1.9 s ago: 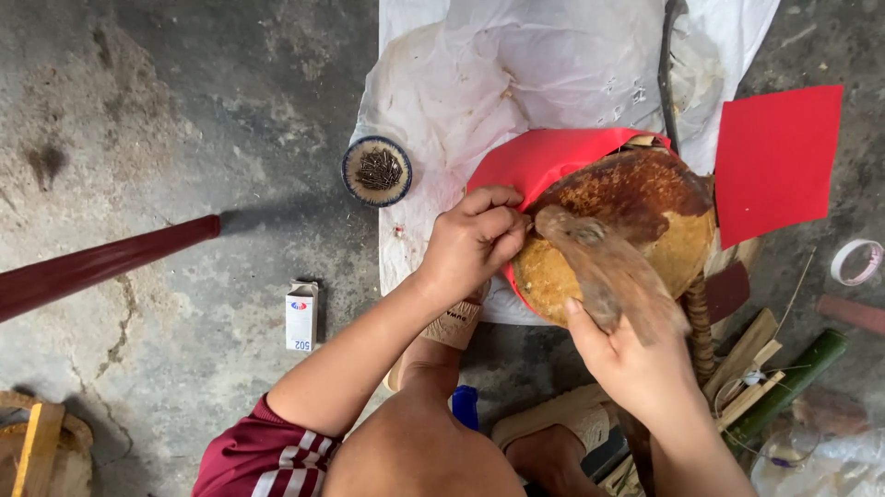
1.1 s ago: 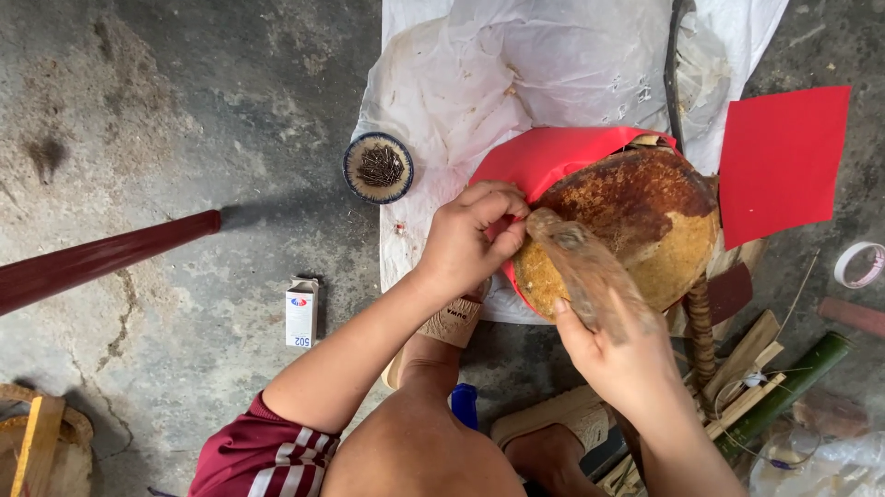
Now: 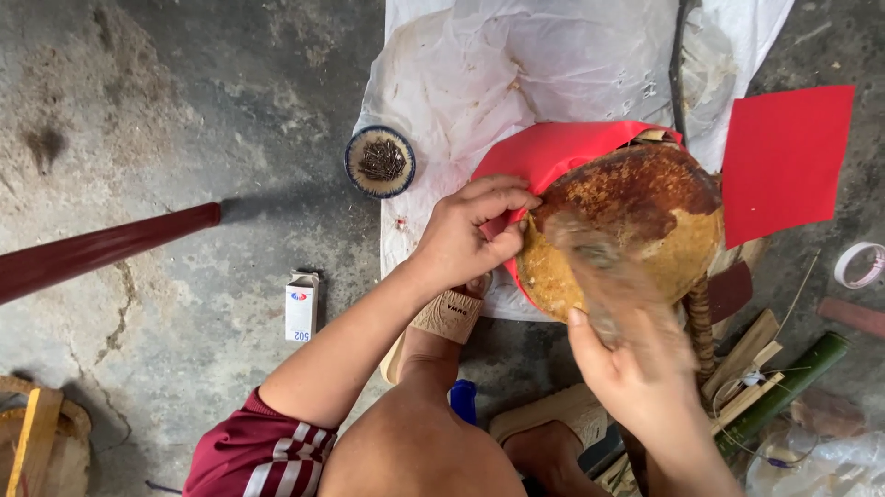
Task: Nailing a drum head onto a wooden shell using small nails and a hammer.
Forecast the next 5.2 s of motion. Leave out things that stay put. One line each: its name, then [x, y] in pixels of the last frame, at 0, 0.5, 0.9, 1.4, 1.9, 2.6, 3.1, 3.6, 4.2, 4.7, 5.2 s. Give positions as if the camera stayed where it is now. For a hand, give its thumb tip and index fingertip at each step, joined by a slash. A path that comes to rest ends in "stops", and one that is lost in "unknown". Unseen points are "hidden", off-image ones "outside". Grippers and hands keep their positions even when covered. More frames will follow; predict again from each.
rusty claw hammer: [615, 286] [575, 263] [570, 260] [593, 260] [816, 254] [680, 176] [669, 169] stops
wooden drum with red wrap and hide head: [615, 224] [615, 224] [615, 224] [615, 224] [615, 224] [613, 228] [610, 237] [614, 230] [599, 231] stops
left hand: [513, 228]/[536, 204] [513, 229]/[536, 204] [521, 225]/[534, 199] [517, 227]/[520, 185] [511, 186]/[534, 148] [559, 154]/[568, 133] [573, 144]/[575, 120] [513, 205]/[513, 169] [496, 201]/[501, 170] [508, 211]/[520, 174] [512, 215]/[531, 179]
right hand: [574, 307]/[590, 264] [557, 297]/[567, 261] [538, 282]/[561, 254] [554, 294]/[573, 263] [738, 284]/[787, 230] [655, 210]/[684, 206] [723, 288]/[695, 219] [695, 190]/[686, 148] [554, 216]/[560, 147] [550, 220]/[573, 167] [538, 208]/[552, 178]

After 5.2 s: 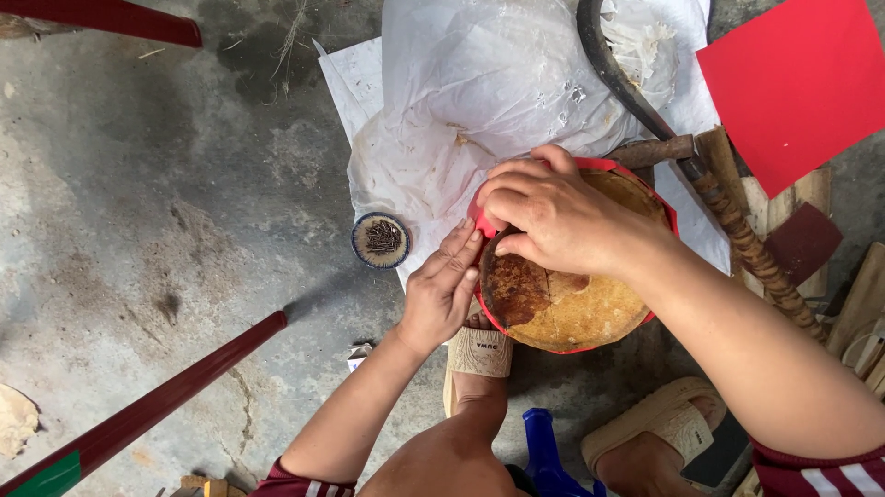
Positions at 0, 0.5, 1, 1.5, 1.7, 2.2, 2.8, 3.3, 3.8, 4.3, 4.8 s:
left hand: [474, 271]/[480, 235] [469, 273]/[463, 227] [470, 275]/[466, 235] [476, 274]/[473, 235] [477, 271]/[471, 233] [479, 267]/[477, 232] [486, 276]/[465, 227] [481, 268]/[465, 230] [478, 269]/[463, 226] [428, 253]/[420, 217] [379, 243]/[376, 243]
right hand: [503, 253]/[499, 227] [491, 243]/[503, 227] [490, 244]/[502, 228] [489, 242]/[501, 228] [488, 241]/[500, 227] [491, 238]/[500, 225] [490, 236]/[502, 226] [481, 239]/[490, 212] [482, 305]/[475, 237] stops

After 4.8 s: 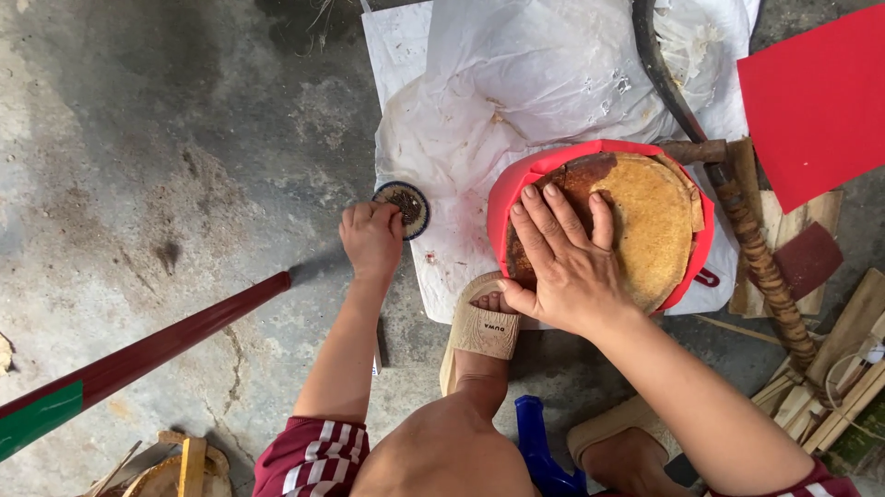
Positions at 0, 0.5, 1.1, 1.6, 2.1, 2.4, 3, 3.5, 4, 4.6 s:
small metal nail: hidden hidden hidden hidden hidden hidden hidden hidden [402, 223] [439, 264]
left hand: [394, 213]/[392, 213] [399, 215]/[389, 210] [390, 210]/[390, 211] [397, 216]/[396, 205] [404, 226]/[401, 204] [386, 214]/[387, 207] [391, 217]/[390, 212] [395, 203]/[388, 207] [394, 219]/[397, 215] [439, 261]/[436, 252]

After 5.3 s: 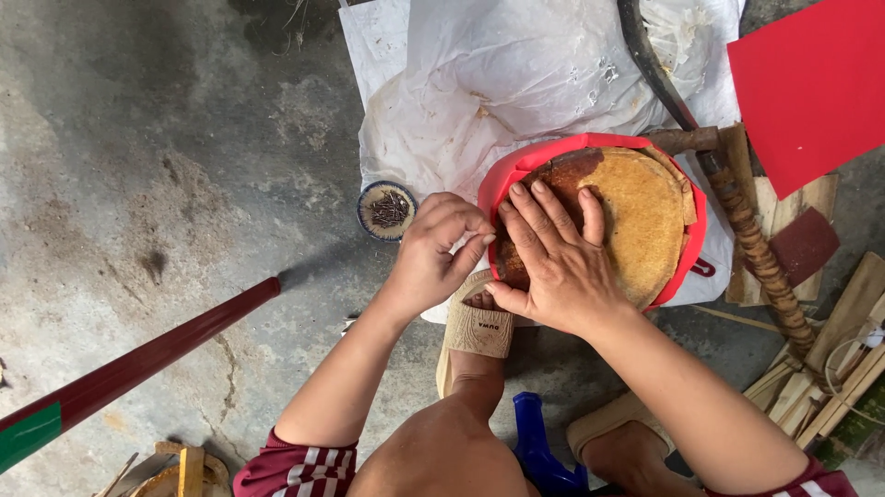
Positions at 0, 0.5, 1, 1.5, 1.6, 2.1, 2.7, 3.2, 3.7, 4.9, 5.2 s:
rusty claw hammer: [680, 141] [680, 141] [680, 141] [680, 141] [680, 141] [680, 141] [680, 141] [680, 141] [680, 141] [679, 336] [580, 297]
left hand: [489, 231]/[489, 233] [486, 241]/[484, 247] [485, 244]/[484, 250] [487, 239]/[482, 244] [490, 236]/[484, 239] [498, 227]/[500, 230] [499, 232]/[497, 225] [498, 231]/[498, 232] stops
right hand: [488, 281]/[501, 206] [481, 286]/[498, 208] [483, 276]/[498, 206] [484, 273]/[499, 204] [484, 274]/[499, 205] [485, 275]/[512, 194] [496, 242]/[506, 240] [497, 240]/[506, 239] [700, 218]/[701, 217] [650, 365]/[645, 336] [580, 342]/[593, 290]

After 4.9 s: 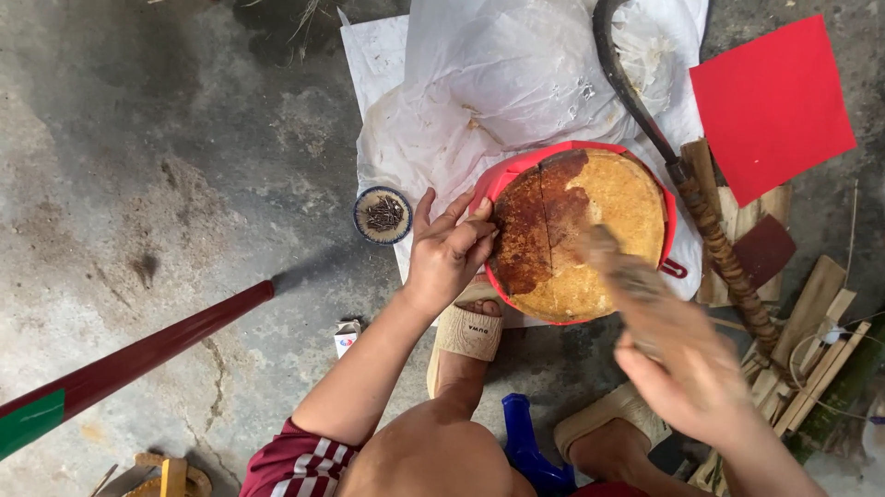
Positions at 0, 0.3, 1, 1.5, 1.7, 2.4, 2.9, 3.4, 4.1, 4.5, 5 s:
rusty claw hammer: [653, 306] [563, 279] [519, 274] [532, 268] [537, 269] [526, 262] [528, 269] [518, 270] [522, 273] [517, 273] [498, 270]
right hand: [630, 345]/[625, 319] [566, 329]/[577, 281] [522, 309]/[542, 289] [544, 308]/[554, 279] [551, 312]/[553, 273] [544, 309]/[555, 266] [550, 311]/[547, 269] [545, 311]/[544, 278] [547, 311]/[526, 268] [546, 310]/[524, 268] [539, 307]/[525, 264]

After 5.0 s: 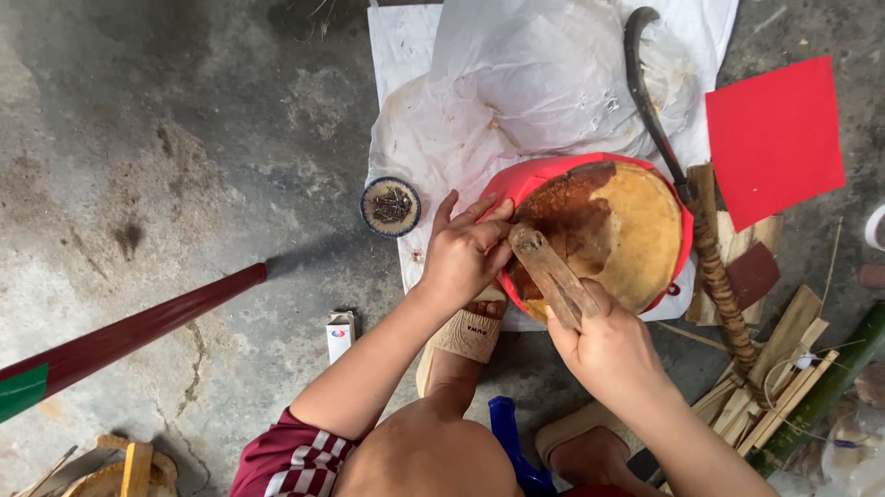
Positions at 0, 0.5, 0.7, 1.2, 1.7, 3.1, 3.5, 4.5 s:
rusty claw hammer: [552, 273] [565, 263] [589, 271] [584, 277] [575, 275] [573, 282] [566, 276] [564, 272]
left hand: [510, 241]/[509, 238] [510, 241]/[510, 237] [507, 248]/[503, 226] [507, 248]/[519, 220] [527, 264]/[513, 216] [509, 247]/[508, 232] [511, 241]/[512, 236] [511, 242]/[508, 242]
right hand: [560, 313]/[550, 269] [559, 313]/[580, 271] [575, 317]/[588, 273] [572, 324]/[594, 277] [566, 322]/[585, 275] [568, 324]/[573, 286] [563, 317]/[573, 276] [560, 316]/[571, 276]

